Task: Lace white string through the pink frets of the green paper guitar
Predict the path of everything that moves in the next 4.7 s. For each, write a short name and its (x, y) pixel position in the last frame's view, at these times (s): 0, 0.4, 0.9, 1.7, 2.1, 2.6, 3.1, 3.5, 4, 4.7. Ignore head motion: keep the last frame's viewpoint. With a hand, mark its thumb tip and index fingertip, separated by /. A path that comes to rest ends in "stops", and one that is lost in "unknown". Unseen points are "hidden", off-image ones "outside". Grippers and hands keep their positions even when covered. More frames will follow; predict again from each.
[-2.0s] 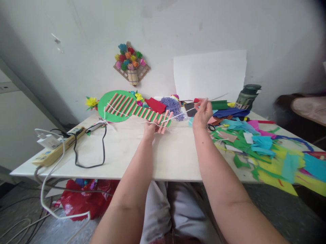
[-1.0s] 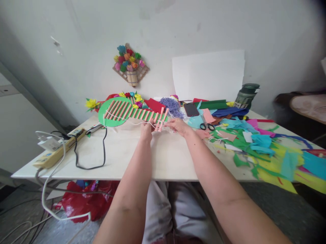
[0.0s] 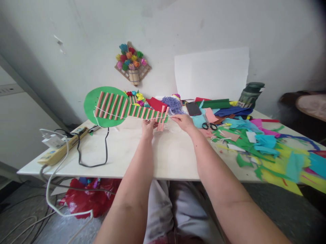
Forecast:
green paper guitar with pink frets: (121, 108) (122, 107) (122, 109) (122, 108) (123, 107) (123, 106) (122, 106) (123, 105) (124, 101) (123, 106)
left hand: (157, 118)/(155, 117) (158, 118)/(157, 118) (157, 120)/(157, 119) (159, 120)/(158, 121) (159, 120)/(157, 120) (159, 120)/(156, 120) (159, 119)/(157, 119) (159, 119)/(156, 118) (160, 120)/(158, 117) (164, 120)/(163, 119)
right hand: (172, 118)/(170, 118) (171, 120)/(169, 118) (171, 118)/(168, 113) (169, 121)/(164, 119) (169, 121)/(165, 117) (169, 121)/(163, 118) (170, 121)/(164, 119) (170, 121)/(165, 119) (168, 121)/(165, 120) (168, 120)/(167, 115)

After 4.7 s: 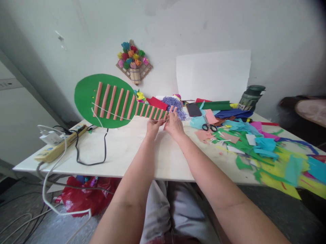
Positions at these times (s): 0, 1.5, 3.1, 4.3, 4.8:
green paper guitar with pink frets: (123, 104) (115, 116) (145, 110) (151, 112) (147, 114)
white string: (154, 121) (155, 122) (165, 129) hidden (164, 127)
left hand: (164, 120)/(164, 119) (158, 120)/(157, 119) (163, 127)/(164, 126) (167, 121)/(169, 123) (163, 120)/(166, 121)
right hand: (168, 120)/(167, 115) (167, 128)/(169, 130) (175, 117)/(176, 120) unknown

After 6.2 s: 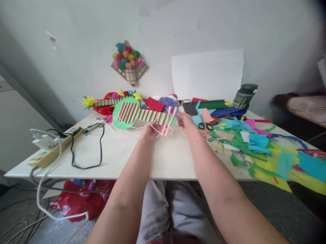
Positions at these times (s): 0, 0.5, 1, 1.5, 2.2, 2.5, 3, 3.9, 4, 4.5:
green paper guitar with pink frets: (139, 115) (140, 115) (142, 116) (142, 116) (140, 116) (139, 116) (140, 115) (139, 114) (136, 113) (131, 114)
right hand: (178, 113)/(180, 116) (175, 117)/(180, 119) (166, 127)/(172, 126) (172, 122)/(172, 119) (183, 116)/(185, 118) unknown

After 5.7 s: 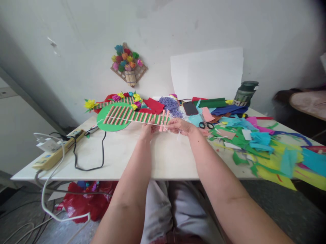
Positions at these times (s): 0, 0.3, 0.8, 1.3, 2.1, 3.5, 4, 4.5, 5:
green paper guitar with pink frets: (129, 117) (128, 117) (139, 115) (139, 118) (144, 112) stops
white string: (155, 125) (155, 121) (159, 118) (158, 118) (159, 118) (157, 120) stops
left hand: (155, 120)/(155, 120) (154, 119)/(155, 121) (157, 122)/(159, 120) (154, 122)/(156, 120) (159, 122)/(161, 120) (164, 126)/(165, 124) (163, 125)/(163, 124) (163, 126)/(163, 125) (160, 123)/(161, 121)
right hand: (168, 127)/(170, 129) (171, 121)/(175, 122) (175, 111)/(176, 114) (197, 112)/(195, 111) (169, 120)/(174, 123) (169, 125)/(169, 125) (177, 117)/(177, 117) (183, 119)/(184, 116) (181, 118)/(180, 118)

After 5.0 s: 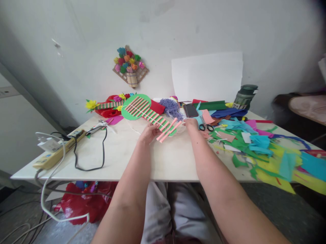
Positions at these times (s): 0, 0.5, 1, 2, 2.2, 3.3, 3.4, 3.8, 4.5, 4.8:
green paper guitar with pink frets: (146, 113) (143, 114) (141, 114) (140, 113) (142, 112) (140, 113) (140, 114) (138, 113) (137, 113) (141, 111)
white string: (158, 123) (156, 123) (155, 123) stops
left hand: (160, 125)/(162, 123) (155, 122)/(156, 120) (153, 122)/(153, 119) (153, 123)/(153, 120) (156, 124)/(156, 121) (155, 123)/(154, 122) (154, 122)/(153, 122) (151, 121)/(151, 119) (150, 121)/(151, 119) (155, 123)/(156, 120)
right hand: (181, 120)/(180, 120) (192, 111)/(186, 113) (193, 108)/(186, 111) (195, 109)/(192, 109) (184, 113)/(182, 112) (177, 121)/(179, 122) (180, 120)/(182, 121) (194, 116)/(195, 117) (197, 110)/(195, 112) (182, 110)/(178, 116)

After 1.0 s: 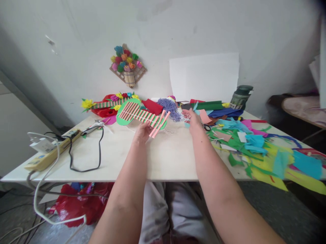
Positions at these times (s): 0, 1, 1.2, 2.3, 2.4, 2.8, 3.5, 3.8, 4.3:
green paper guitar with pink frets: (138, 114) (138, 113) (139, 111) (138, 113) (138, 113) (136, 113) (135, 112) (138, 110) (146, 109)
left hand: (151, 122)/(151, 119) (150, 122)/(151, 119) (153, 124)/(154, 121) (152, 123)/(152, 122) (151, 122)/(151, 121) (149, 121)/(148, 119) (148, 121)/(149, 118) (153, 123)/(153, 120) (159, 127)/(160, 125)
right hand: (190, 108)/(183, 111) (193, 109)/(189, 108) (182, 113)/(179, 112) (175, 120)/(177, 121) (178, 119)/(180, 120) (191, 116)/(193, 116) (194, 110)/(192, 112) (179, 110)/(176, 116) (171, 120)/(170, 124)

